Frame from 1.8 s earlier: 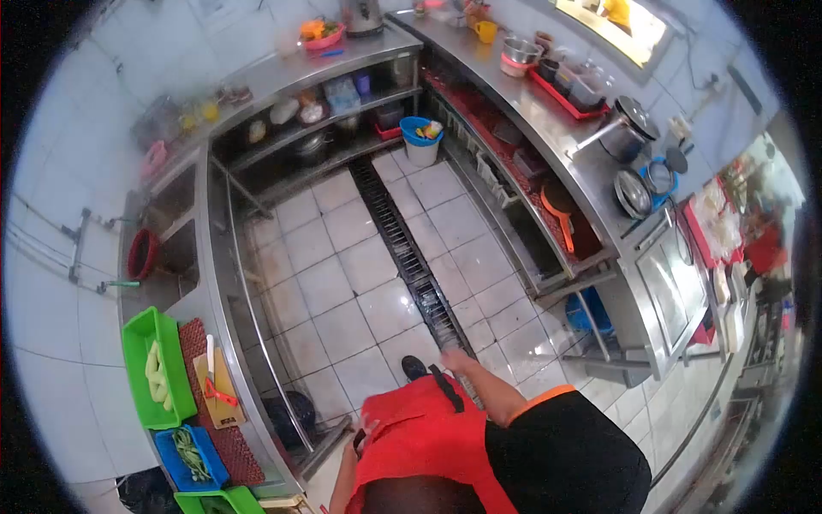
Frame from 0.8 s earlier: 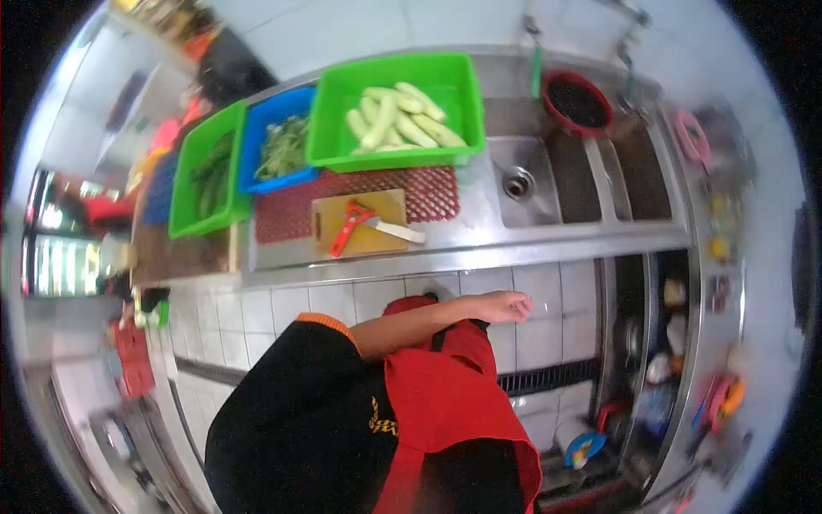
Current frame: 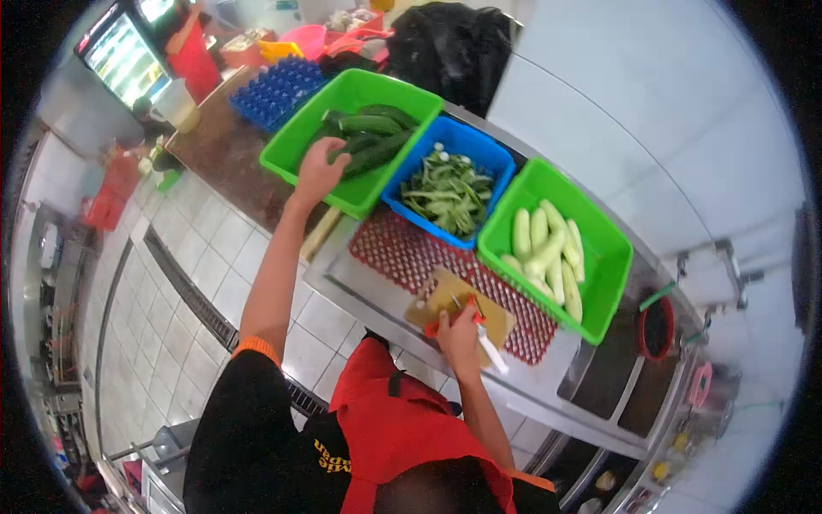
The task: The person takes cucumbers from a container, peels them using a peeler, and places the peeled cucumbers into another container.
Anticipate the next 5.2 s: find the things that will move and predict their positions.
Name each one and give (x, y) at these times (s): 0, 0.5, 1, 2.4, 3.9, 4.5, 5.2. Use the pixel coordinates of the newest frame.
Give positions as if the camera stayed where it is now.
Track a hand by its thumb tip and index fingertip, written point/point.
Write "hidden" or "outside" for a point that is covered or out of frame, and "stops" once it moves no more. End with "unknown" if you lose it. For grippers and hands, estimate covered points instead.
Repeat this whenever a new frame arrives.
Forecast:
red vegetable peeler: (460, 315) (447, 287) (459, 93) (454, 84) (464, 79) (424, 111) (448, 88)
curved cucumber: (369, 123) (380, 123) (431, 117) (427, 124) (433, 122) (410, 91) (426, 119)
left hand: (347, 158)/(340, 143) (389, 134)/(385, 120) (427, 89)/(445, 104) (427, 89)/(446, 108) (437, 86)/(456, 110) (392, 66)/(417, 74) (427, 84)/(442, 97)
right hand: (446, 313)/(464, 306) (439, 303)/(451, 288) (463, 113)/(467, 100) (458, 100)/(460, 89) (475, 95)/(475, 86) (431, 126)/(433, 118) (454, 100)/(455, 96)

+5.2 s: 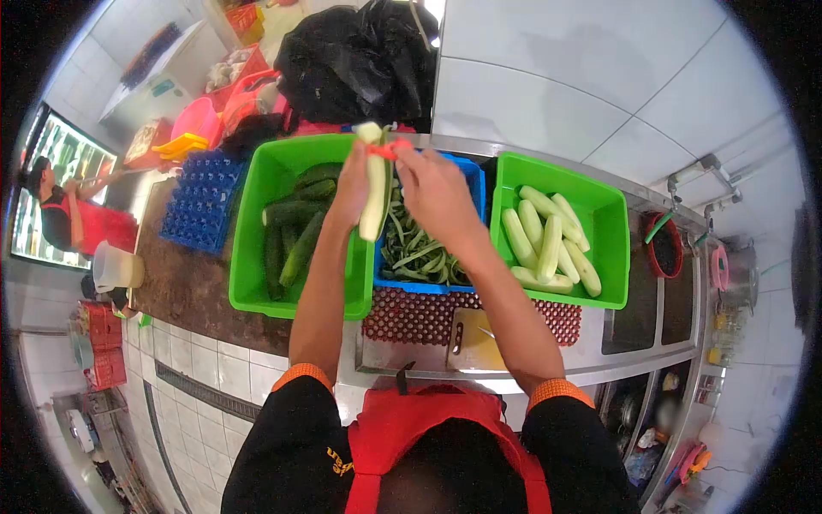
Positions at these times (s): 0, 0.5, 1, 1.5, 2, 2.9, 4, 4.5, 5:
red vegetable peeler: (389, 150) (414, 169) (408, 146) (394, 211) (413, 182) (389, 221) (413, 158) (386, 220) (395, 143)
curved cucumber: (374, 182) (372, 172) (390, 188) (361, 167) (368, 168) (350, 160) (385, 188) (357, 172) (385, 194)
left hand: (356, 142)/(377, 144) (345, 131)/(378, 140) (378, 144)/(402, 154) (330, 139)/(365, 142) (337, 139)/(375, 143) (315, 145)/(345, 139) (365, 148)/(398, 159) (330, 143)/(359, 147) (368, 151)/(394, 160)
right hand: (404, 165)/(401, 155) (431, 187)/(428, 172) (425, 165)/(422, 149) (407, 231)/(406, 217) (430, 200)/(429, 188) (403, 234)/(400, 222) (426, 175)/(424, 163) (402, 237)/(398, 225) (406, 154)/(405, 139)

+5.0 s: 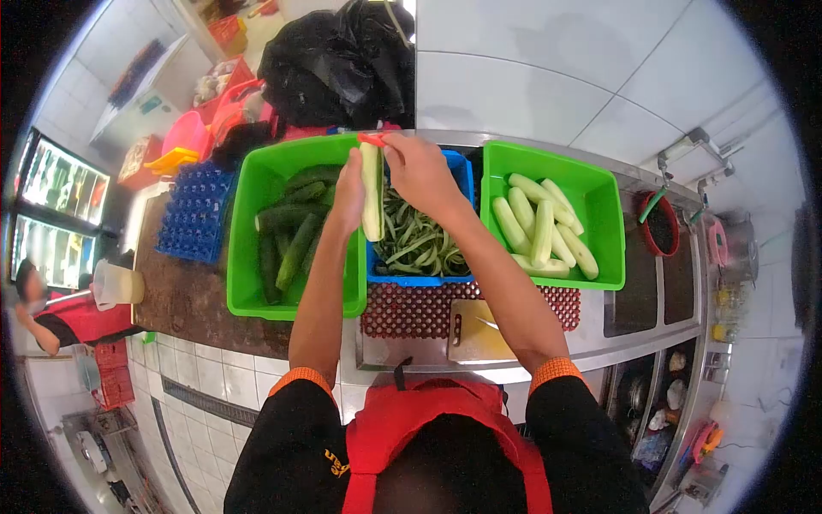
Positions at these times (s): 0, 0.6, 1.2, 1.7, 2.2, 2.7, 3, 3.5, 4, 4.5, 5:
red vegetable peeler: (376, 139) (397, 190) (388, 192) (386, 225) (388, 146) (392, 234) (383, 138) (397, 219) (380, 215) (368, 198) (375, 145)
curved cucumber: (372, 190) (358, 179) (351, 179) (358, 180) (371, 190) (341, 170) (371, 188) (345, 177) (350, 175) (349, 180) (365, 188)
left hand: (353, 150)/(379, 157) (332, 148)/(362, 151) (326, 155)/(346, 147) (332, 159)/(351, 151) (350, 152)/(375, 156) (307, 144)/(335, 143) (349, 151)/(372, 150) (317, 152)/(339, 151) (323, 155)/(343, 149) (320, 156)/(348, 151) (339, 153)/(363, 150)
right hand: (388, 148)/(387, 135) (414, 203)/(410, 192) (405, 204)/(402, 195) (401, 233)/(398, 225) (405, 163)/(402, 149) (408, 244)/(403, 234) (396, 153)/(394, 142) (412, 235)/(408, 228) (397, 214)/(393, 208) (386, 201)/(382, 194) (386, 161)/(384, 150)

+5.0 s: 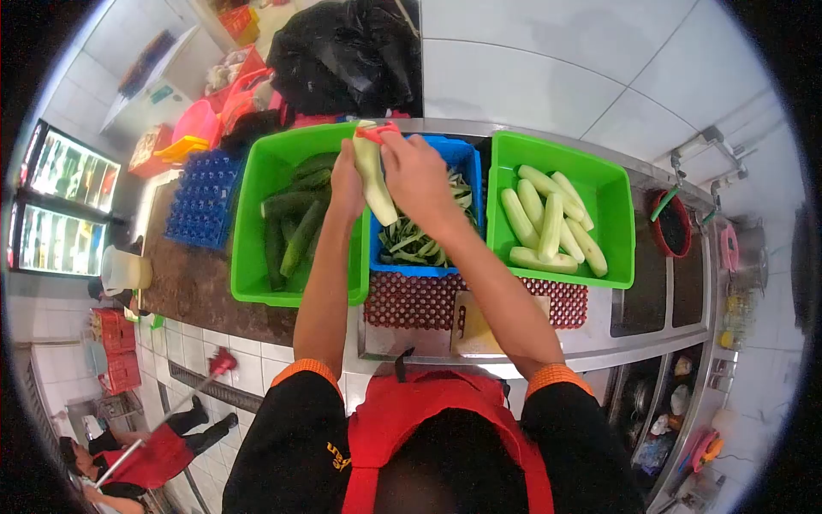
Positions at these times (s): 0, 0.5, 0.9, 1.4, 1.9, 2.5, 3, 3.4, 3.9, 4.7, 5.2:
red vegetable peeler: (378, 132) (405, 195) (433, 181) (547, 200) (459, 195) (398, 132) (395, 205) (395, 120) (374, 197) (386, 135) (375, 237)
curved cucumber: (371, 176) (350, 170) (361, 179) (529, 196) (502, 185) stops
straight cucumber: (302, 238) (302, 238) (302, 238) (302, 238) (296, 220) (379, 198) (350, 156) (378, 177) (343, 160) (369, 186) (329, 168)
left hand: (343, 141)/(368, 138) (319, 146)/(343, 144) (331, 153)/(359, 155) (381, 181)/(359, 166) (293, 202)/(316, 208) (363, 166)/(396, 167) (328, 141)/(360, 139) (367, 148)/(396, 159) (326, 140)/(355, 137) (357, 159)/(384, 167) (309, 152)/(340, 148)
right hand: (389, 149)/(387, 138) (417, 198)/(416, 205) (441, 191)/(448, 197) (530, 217)/(560, 195) (469, 209)/(472, 192) (411, 156)/(410, 140) (409, 219)/(407, 210) (410, 138)/(408, 127) (389, 209)/(387, 196) (402, 153)/(401, 140) (392, 237)/(389, 226)

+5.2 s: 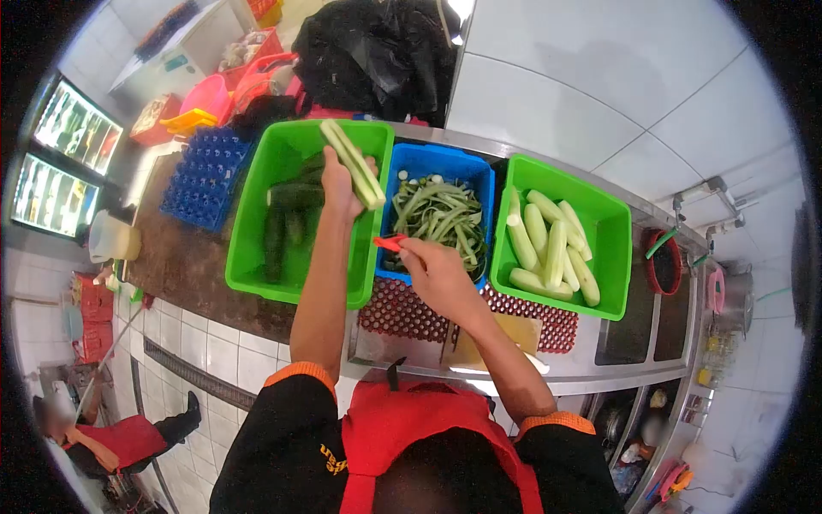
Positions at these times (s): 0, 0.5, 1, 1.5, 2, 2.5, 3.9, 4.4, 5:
red vegetable peeler: (390, 243) (398, 177) (429, 173) (405, 180) (422, 135) (419, 221) (421, 139) (417, 165) (399, 243)
straight cucumber: (352, 164) (384, 166) (388, 177) (389, 185) (398, 190) (366, 164) (400, 189) (378, 179) (355, 161)
left hand: (329, 145)/(361, 146) (364, 141)/(388, 144) (370, 134)/(400, 154) (369, 137)/(398, 149) (380, 143)/(409, 156) (328, 139)/(358, 135) (387, 137)/(414, 152) (353, 136)/(381, 142) (317, 124)/(353, 129)
right hand: (409, 245)/(406, 233) (411, 189)/(411, 183) (445, 191)/(443, 179) (420, 197)/(418, 187) (435, 150)/(435, 140) (433, 241)/(430, 231) (436, 158)/(433, 144) (432, 182)/(430, 173) (415, 251)/(412, 244)

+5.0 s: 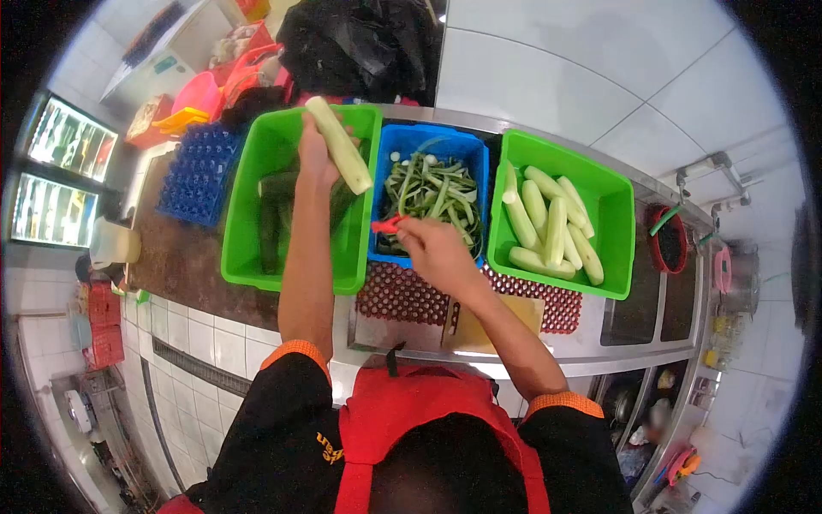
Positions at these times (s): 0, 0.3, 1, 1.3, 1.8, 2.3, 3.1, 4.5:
red vegetable peeler: (388, 226) (409, 149) (390, 230) (400, 132) (402, 218) (413, 205) (394, 219) (406, 171)
straight cucumber: (340, 145) (376, 168) (351, 161) (378, 172) (347, 154) (350, 150) (349, 157) (369, 155)
left hand: (301, 112)/(338, 113) (358, 115)/(384, 129) (311, 132)/(341, 128) (352, 121)/(383, 125) (312, 117)/(339, 119) (315, 112)/(343, 115) (313, 120)/(342, 120) (336, 98)/(370, 113)
right hand: (404, 234)/(402, 226) (424, 164)/(424, 154) (406, 240)/(401, 227) (414, 149)/(412, 138) (422, 232)/(418, 221) (428, 224)/(427, 213) (409, 233)/(408, 225) (424, 183)/(422, 175)

